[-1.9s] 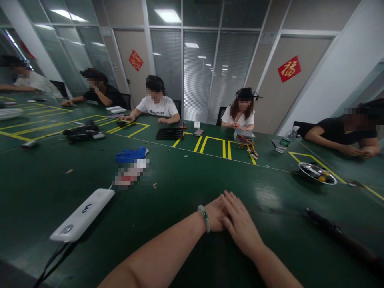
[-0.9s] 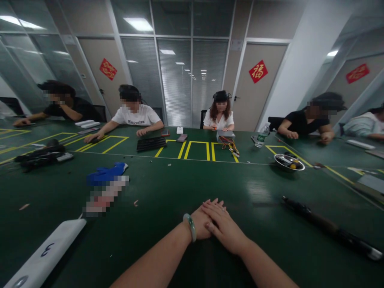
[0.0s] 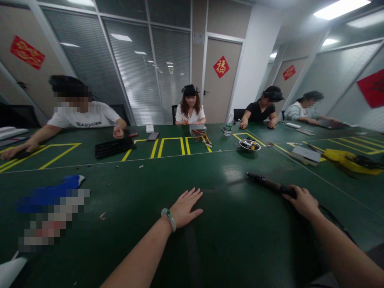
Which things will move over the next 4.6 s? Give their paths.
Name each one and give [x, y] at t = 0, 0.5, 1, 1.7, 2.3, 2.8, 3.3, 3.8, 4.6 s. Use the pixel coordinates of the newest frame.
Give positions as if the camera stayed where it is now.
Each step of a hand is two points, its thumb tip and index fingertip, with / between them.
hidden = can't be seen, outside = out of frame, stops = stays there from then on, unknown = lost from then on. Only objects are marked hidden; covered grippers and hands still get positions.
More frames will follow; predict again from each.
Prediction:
black corded electric screwdriver: [272, 185] [226, 185] [174, 202] [168, 198] stops
left hand: [202, 211]/[203, 193] [202, 210]/[200, 185] [198, 212]/[204, 187] [193, 202]/[197, 194] [196, 199]/[201, 196] [196, 199]/[201, 196] [196, 200]/[201, 196] [197, 200]/[201, 196] [196, 200]/[200, 192]
right hand: [285, 193]/[289, 187] [238, 193]/[240, 185] [204, 205]/[202, 188] [224, 185]/[224, 186] [210, 193]/[205, 189] [209, 199]/[207, 198] [207, 199]/[206, 199] [207, 198]/[206, 198] [205, 196]/[203, 195]

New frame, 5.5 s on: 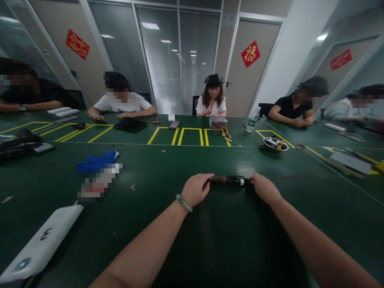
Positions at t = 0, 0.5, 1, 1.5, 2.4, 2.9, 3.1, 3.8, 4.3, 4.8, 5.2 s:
black corded electric screwdriver: [220, 179] [251, 180] [281, 180] [287, 182] [287, 182] [287, 182] [287, 182] [287, 182] [286, 182] [280, 182] [215, 185]
left hand: [209, 183]/[214, 176] [216, 195]/[215, 181] [215, 193]/[215, 181] [213, 206]/[219, 187] [212, 206]/[220, 188] unknown

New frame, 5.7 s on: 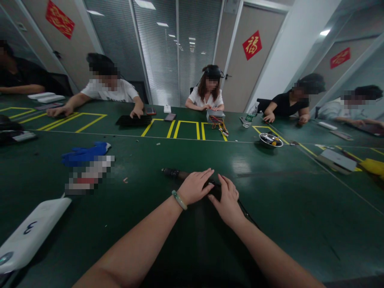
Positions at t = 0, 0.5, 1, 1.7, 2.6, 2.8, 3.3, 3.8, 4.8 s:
left hand: [214, 186]/[216, 172] [214, 193]/[214, 185] [213, 190]/[212, 184] [213, 191]/[216, 190] stops
right hand: [215, 194]/[219, 179] [240, 191]/[240, 192] [226, 193]/[225, 193] [225, 192]/[222, 192] [222, 192]/[219, 192] stops

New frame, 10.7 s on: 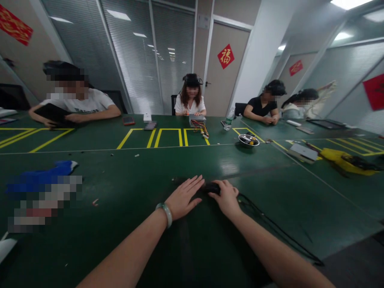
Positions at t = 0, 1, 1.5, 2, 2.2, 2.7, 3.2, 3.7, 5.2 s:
black corded electric screwdriver: [198, 186] [169, 190] [169, 190] [169, 189] [169, 188] [168, 189] [169, 189] [168, 191] [268, 181]
left hand: [201, 200]/[204, 181] [196, 201]/[199, 191] [197, 201]/[202, 196] [200, 200]/[202, 198] [200, 199]/[202, 199] [200, 199]/[202, 199] [200, 199]/[202, 199] [199, 199]/[203, 195] unknown
right hand: [213, 191]/[214, 183] [224, 191]/[223, 192] [213, 197]/[213, 198] [210, 200]/[210, 201] [209, 202]/[209, 203] [207, 203]/[207, 204] [207, 200]/[207, 201] [207, 198]/[205, 198] [277, 187]/[283, 176]

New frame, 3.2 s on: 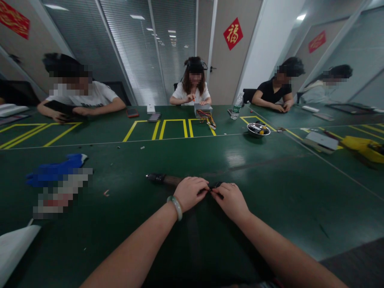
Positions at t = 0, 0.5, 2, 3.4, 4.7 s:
black corded electric screwdriver: [175, 182] [174, 183] [280, 173] [281, 173] [178, 179]
right hand: [214, 193]/[214, 193] [214, 191]/[212, 190] [290, 180]/[298, 168] [295, 182]/[305, 175] [200, 194]/[206, 172]

